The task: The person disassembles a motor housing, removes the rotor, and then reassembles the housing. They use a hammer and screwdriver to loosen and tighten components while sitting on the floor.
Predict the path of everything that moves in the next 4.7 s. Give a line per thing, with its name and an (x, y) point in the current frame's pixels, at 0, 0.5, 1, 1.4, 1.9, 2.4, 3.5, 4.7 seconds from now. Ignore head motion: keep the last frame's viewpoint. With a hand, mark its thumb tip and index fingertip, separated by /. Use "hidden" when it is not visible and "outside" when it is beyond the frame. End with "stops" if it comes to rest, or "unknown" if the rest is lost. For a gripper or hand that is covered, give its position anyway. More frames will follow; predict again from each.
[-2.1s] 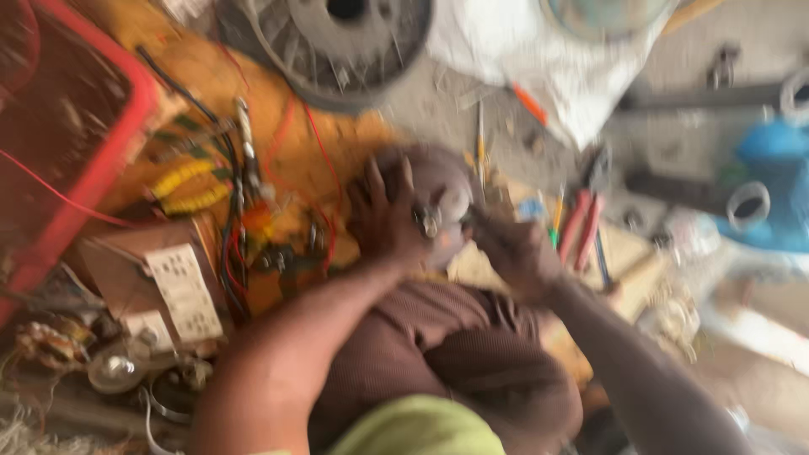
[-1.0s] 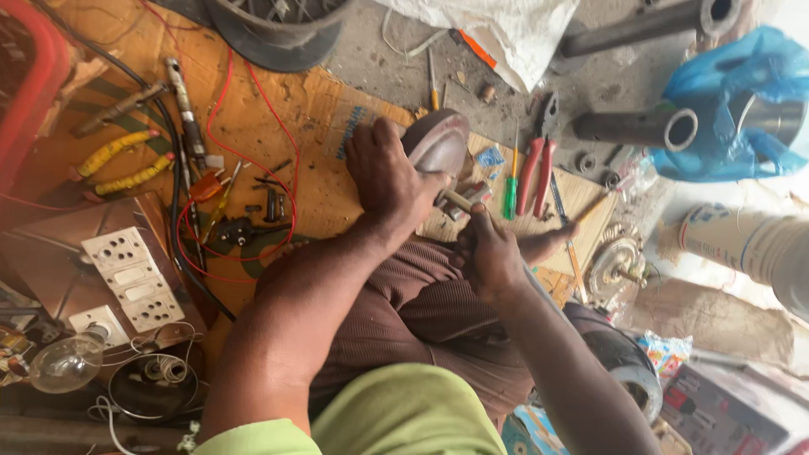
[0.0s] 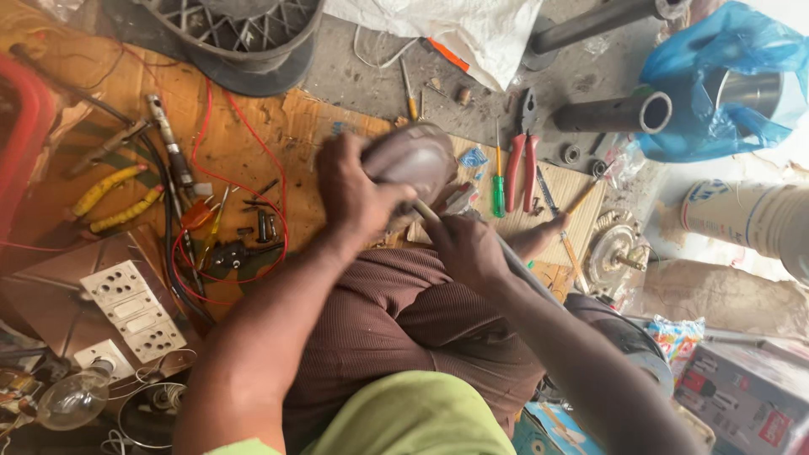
round maroon motor housing with shaft: (410, 167) (367, 177) (360, 182) (368, 178) (371, 182) (365, 178) (429, 181) (417, 172)
hammer with grey metal handle: (516, 263) (516, 263) (516, 263) (503, 240) (484, 141) (507, 230) (507, 266) (507, 266)
left hand: (413, 184)/(369, 143) (358, 202)/(312, 188) (384, 220)/(356, 140) (392, 214)/(345, 132) (405, 212)/(334, 153) (379, 197)/(316, 141) (437, 204)/(395, 176) (422, 206)/(387, 140)
right hand: (427, 226)/(432, 226) (425, 222)/(413, 220) (572, 236)/(569, 233) (466, 236)/(473, 211) (449, 189)/(433, 191) (472, 222)/(477, 199) (464, 238)/(445, 247) (451, 228)/(449, 229)

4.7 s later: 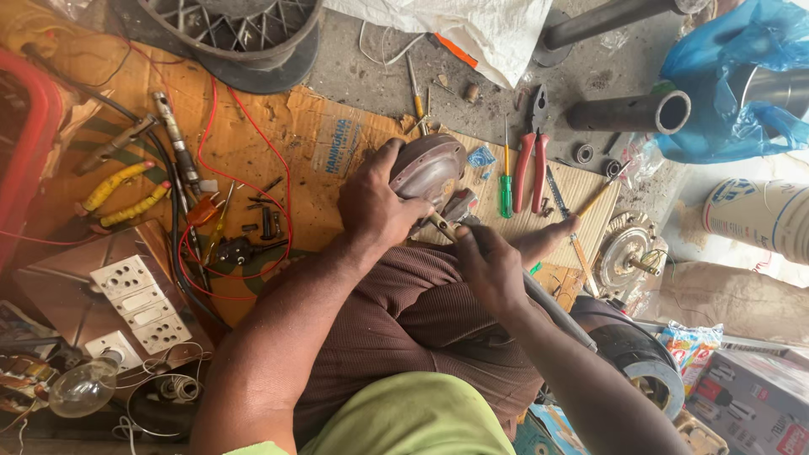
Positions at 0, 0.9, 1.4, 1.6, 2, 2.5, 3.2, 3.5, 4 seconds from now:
round maroon motor housing with shaft: (426, 172) (412, 175) (372, 184) (368, 183) (375, 180) (377, 176) stops
left hand: (430, 207)/(395, 139) (411, 192)/(377, 131) (353, 212)/(316, 152) (386, 221)/(318, 157) (386, 220)/(323, 143) (389, 220)/(328, 138) (393, 218)/(331, 142) (395, 219)/(326, 148) (394, 219)/(327, 147)
right hand: (459, 230)/(458, 230) (439, 242)/(435, 247) (542, 218)/(556, 206) (538, 219)/(549, 211) (575, 208)/(580, 197) (435, 244)/(434, 226) (414, 230)/(417, 218) (421, 227)/(421, 215) (415, 226)/(424, 217)

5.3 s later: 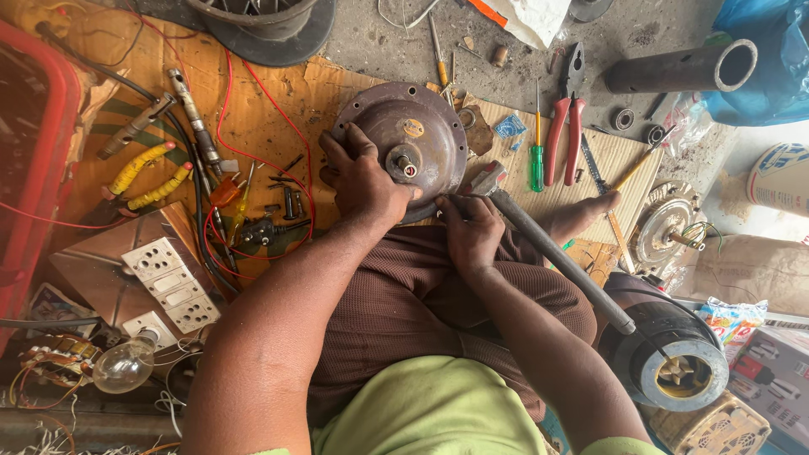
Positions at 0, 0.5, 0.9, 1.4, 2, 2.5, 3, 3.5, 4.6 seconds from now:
round maroon motor housing with shaft: (401, 150) (400, 150) (400, 151) (399, 151) (397, 151) (388, 157) (376, 153) (380, 154) (396, 149)
left hand: (417, 194)/(345, 122) (417, 196)/(344, 123) (416, 195)/(344, 123) (417, 197)/(345, 124) (412, 195)/(342, 125) (404, 199)/(330, 130) (403, 185)/(323, 137) (412, 187)/(340, 115) (426, 181)/(355, 110)
right hand: (439, 199)/(450, 191) (442, 203)/(448, 191) (438, 202)/(452, 188) (439, 201)/(452, 199) (438, 200)/(445, 190) (437, 195)/(439, 189) (586, 156)/(590, 139) (574, 168)/(580, 157) (455, 190)/(455, 178)

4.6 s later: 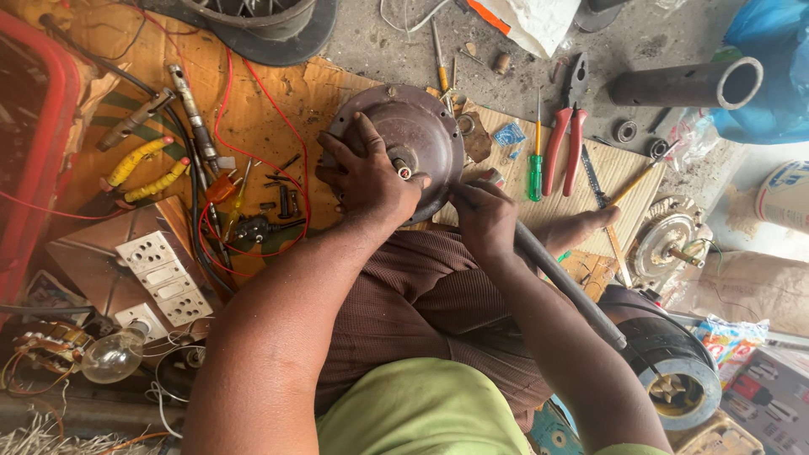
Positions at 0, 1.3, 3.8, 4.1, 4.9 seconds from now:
round maroon motor housing with shaft: (396, 152) (398, 153) (378, 160) (371, 162) (358, 162)
left hand: (425, 185)/(356, 111) (426, 182)/(357, 113) (403, 190)/(332, 118) (397, 194)/(334, 125) (382, 188)/(313, 120)
right hand: (454, 195)/(454, 183) (446, 190)/(454, 184) (542, 208)/(535, 193) (583, 196)/(595, 206) (584, 197)/(580, 194)

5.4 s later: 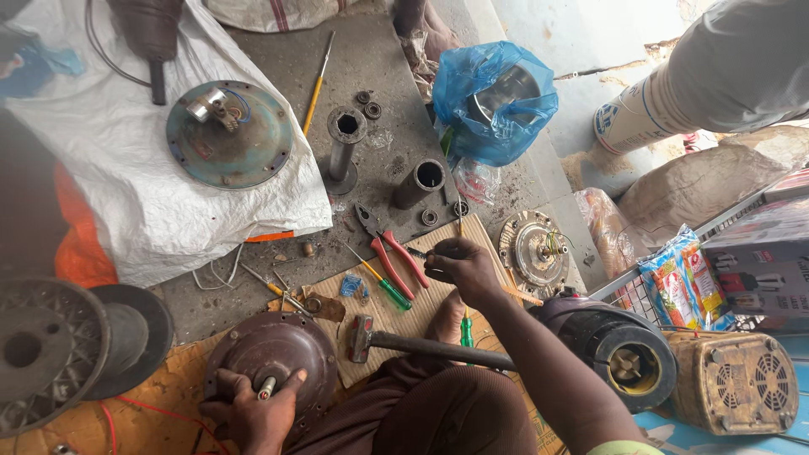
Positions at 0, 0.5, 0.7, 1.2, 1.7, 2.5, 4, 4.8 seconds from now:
round maroon motor housing with shaft: (271, 368) (281, 361) (283, 359) (283, 353) (287, 354) (279, 361) (273, 366) (273, 369)
left hand: (303, 371)/(216, 367) (307, 362)/(252, 381) (308, 367)/(212, 346) (316, 361)/(222, 382) (319, 361)/(231, 356) (310, 365)/(219, 357) (287, 376)/(273, 360) (289, 378)/(272, 358)
right hand: (432, 254)/(431, 247) (445, 267)/(437, 258) (439, 285)/(433, 275) (383, 355)/(380, 344) (344, 339)/(334, 331) (320, 344)/(323, 336) (322, 346)/(324, 341) (327, 349)/(326, 336)

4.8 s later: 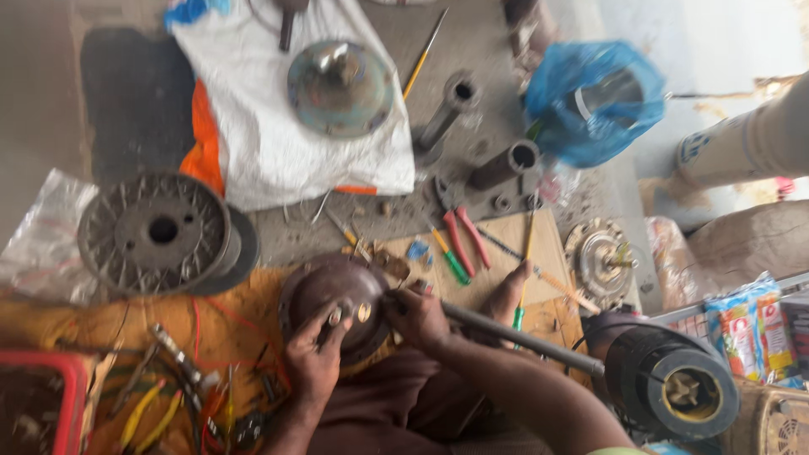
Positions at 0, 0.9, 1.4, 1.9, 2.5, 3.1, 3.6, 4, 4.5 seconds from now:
round maroon motor housing with shaft: (335, 310) (340, 309) (339, 306) (345, 301) (294, 302) (291, 295) stops
long yellow screwdriver with green handle: (527, 253) (527, 253) (527, 253) (702, 248) (460, 366) (422, 374) (419, 375) (404, 379) (409, 379)
left hand: (348, 321)/(336, 301) (344, 314)/(337, 314) (340, 310)/(333, 311) (341, 294)/(314, 302) (305, 298)/(236, 284) (282, 294)/(238, 264) (289, 292)/(237, 265) (298, 287)/(239, 262) (291, 282)/(232, 258)
right hand: (384, 304)/(385, 293) (386, 295)/(394, 288) (515, 322)/(525, 326) (675, 306)/(671, 288) (561, 401)/(547, 370) (498, 399)/(490, 370) (491, 394)/(486, 370) (480, 379)/(475, 380) (480, 398)/(471, 372)

